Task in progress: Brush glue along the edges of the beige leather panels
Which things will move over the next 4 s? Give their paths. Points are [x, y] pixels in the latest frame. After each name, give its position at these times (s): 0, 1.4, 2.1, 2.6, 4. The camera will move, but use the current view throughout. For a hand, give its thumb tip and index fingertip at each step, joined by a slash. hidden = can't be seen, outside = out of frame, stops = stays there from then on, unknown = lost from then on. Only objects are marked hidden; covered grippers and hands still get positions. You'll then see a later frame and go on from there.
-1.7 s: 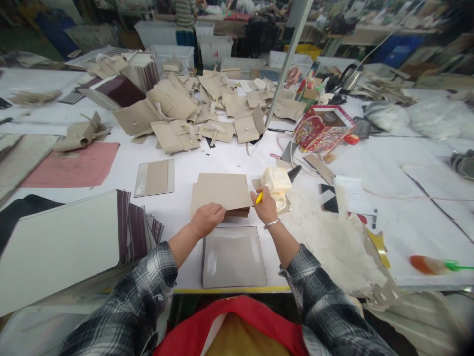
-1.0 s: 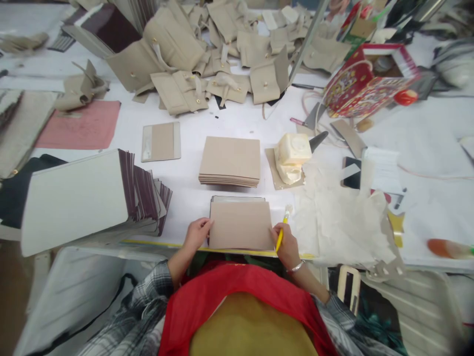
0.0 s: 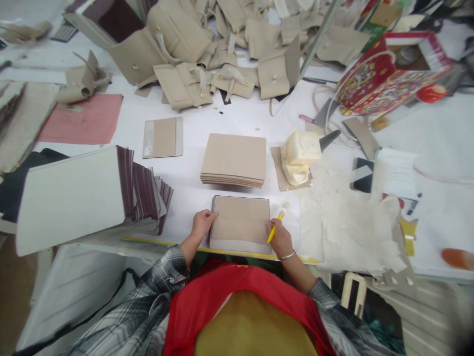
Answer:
yellow-handled glue brush: [275, 228] [297, 219] [308, 224] [334, 238] [277, 220]
left hand: [216, 213]/[213, 219] [232, 228]/[234, 221] [234, 231]/[237, 225] [236, 233]/[237, 224] [227, 217]/[222, 219]
right hand: [267, 224]/[269, 223] [292, 214]/[289, 207] [302, 219]/[298, 214] [328, 237]/[329, 235] [267, 218]/[270, 214]

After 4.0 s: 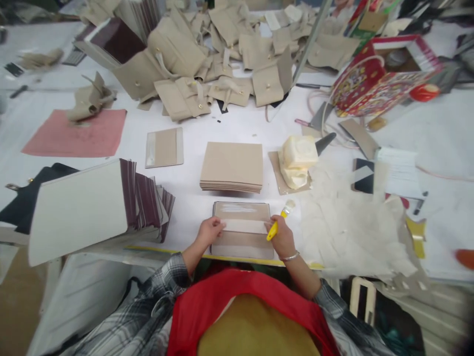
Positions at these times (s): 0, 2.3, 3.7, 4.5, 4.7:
yellow-handled glue brush: [278, 224] [231, 225] [310, 189] [276, 161] [219, 161]
light grey dark-edged panel: [80, 208] [106, 234] [243, 231] stops
thin white strip: [243, 225] [208, 236] hidden hidden hidden
left hand: [228, 223]/[223, 225] [130, 269]/[139, 247] [247, 257]/[251, 243] [236, 187]/[236, 181] [233, 186]/[236, 182]
right hand: [267, 223]/[271, 219] [214, 240]/[213, 230] [304, 189]/[301, 187] [266, 161]/[265, 164] [213, 159]/[216, 162]

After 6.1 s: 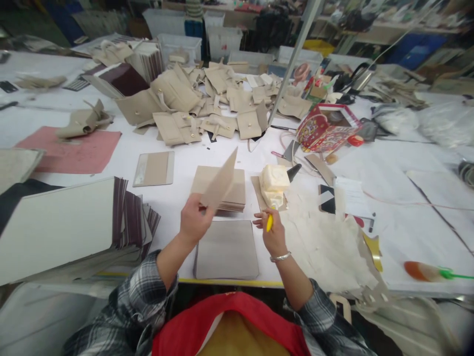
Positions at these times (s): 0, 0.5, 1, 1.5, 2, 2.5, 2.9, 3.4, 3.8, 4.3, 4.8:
yellow-handled glue brush: [270, 221] [270, 244] [263, 248] [260, 246] [260, 245] [257, 242] [259, 240] [223, 227] [292, 243] [293, 251] [265, 248]
beige leather panel: [221, 182] [227, 231] [226, 243] stops
thin white strip: hidden hidden hidden hidden hidden hidden hidden hidden hidden [295, 241] [248, 246]
left hand: [211, 206]/[211, 202] [225, 251]/[219, 236] [199, 255]/[198, 263] [199, 257]/[196, 268] [202, 256]/[197, 268] [201, 255]/[196, 266] [201, 256]/[193, 264] [203, 260]/[212, 255] [200, 260]/[212, 255] [207, 257]/[211, 254] [246, 250]/[244, 241]
right hand: [263, 214]/[263, 212] [258, 240]/[264, 238] [254, 248]/[257, 247] [251, 245]/[254, 243] [252, 244]/[254, 242] [250, 243]/[253, 241] [252, 243]/[257, 237] [218, 224]/[217, 225] [284, 238]/[282, 234] [289, 250]/[287, 248] [254, 247]/[258, 243]

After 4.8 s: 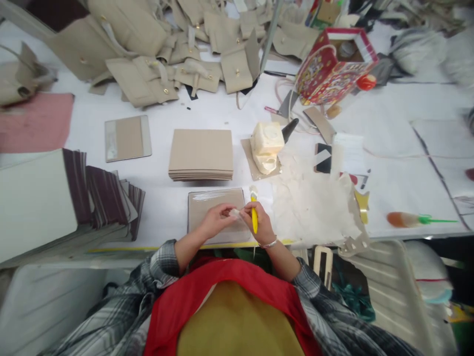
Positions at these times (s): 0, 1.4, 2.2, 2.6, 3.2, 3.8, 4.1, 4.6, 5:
yellow-handled glue brush: [254, 213] [240, 192] [248, 196] [190, 219] [246, 216] [264, 185] [184, 139] [229, 117] [237, 167]
light grey dark-edged panel: [31, 205] [31, 205] [31, 205] [74, 239] [215, 216] stops
thin white strip: [237, 213] [213, 195] [217, 196] [217, 196] hidden hidden hidden hidden hidden
left hand: [235, 217]/[233, 208] [192, 199]/[186, 193] [90, 234]/[46, 225] [111, 265]/[120, 243] [226, 247]/[232, 240] [213, 219]/[215, 203] [216, 182]/[213, 163] [215, 181]/[215, 164] [213, 173]/[212, 162]
right hand: [243, 213]/[247, 208] [234, 192]/[238, 188] [232, 197]/[240, 189] [178, 229]/[179, 216] [240, 217]/[241, 214] [252, 183]/[256, 175] [178, 138]/[181, 143] [222, 114]/[222, 120] [231, 166]/[230, 162]

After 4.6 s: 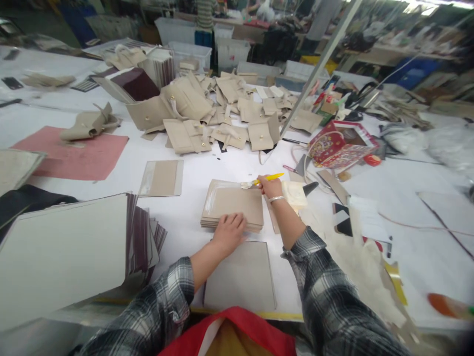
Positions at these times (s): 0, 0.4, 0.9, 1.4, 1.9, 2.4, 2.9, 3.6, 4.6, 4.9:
yellow-handled glue brush: [264, 180] [272, 228] [311, 262] [298, 278] [276, 273] [273, 268] [270, 268] [275, 260] [308, 273] [343, 301]
beige leather panel: [233, 202] [233, 202] [250, 215] [254, 265] [240, 269] stops
left hand: [246, 237]/[247, 220] [244, 228]/[244, 217] [250, 244]/[252, 243] [223, 279]/[218, 271] [210, 275]/[210, 280] [209, 272]/[208, 278] [210, 271]/[207, 278] [207, 271]/[204, 273] [239, 286]/[239, 274] [241, 287]/[239, 274]
right hand: [258, 177]/[258, 182] [267, 226]/[264, 221] [302, 257]/[296, 251] [288, 274]/[289, 271] [270, 270]/[269, 267] [267, 268]/[265, 265] [266, 268]/[265, 265] [262, 264]/[271, 260] [303, 268]/[297, 262] [338, 302]/[338, 295]

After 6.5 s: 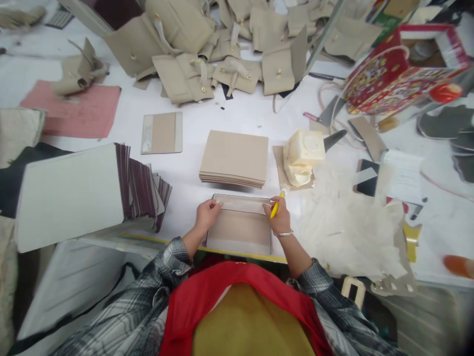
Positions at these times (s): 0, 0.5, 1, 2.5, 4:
yellow-handled glue brush: [277, 205] [272, 201] [269, 201] [258, 214] [281, 229]
light grey dark-edged panel: [72, 195] [72, 195] [72, 195] [72, 195] [238, 228]
left hand: [221, 203]/[218, 208] [220, 199]/[217, 206] [220, 199]/[217, 205] [233, 218]/[225, 198] [249, 262]/[252, 258]
right hand: [266, 205]/[271, 200] [262, 201]/[267, 196] [262, 201]/[265, 196] [255, 219]/[250, 211] [268, 231]/[271, 223]

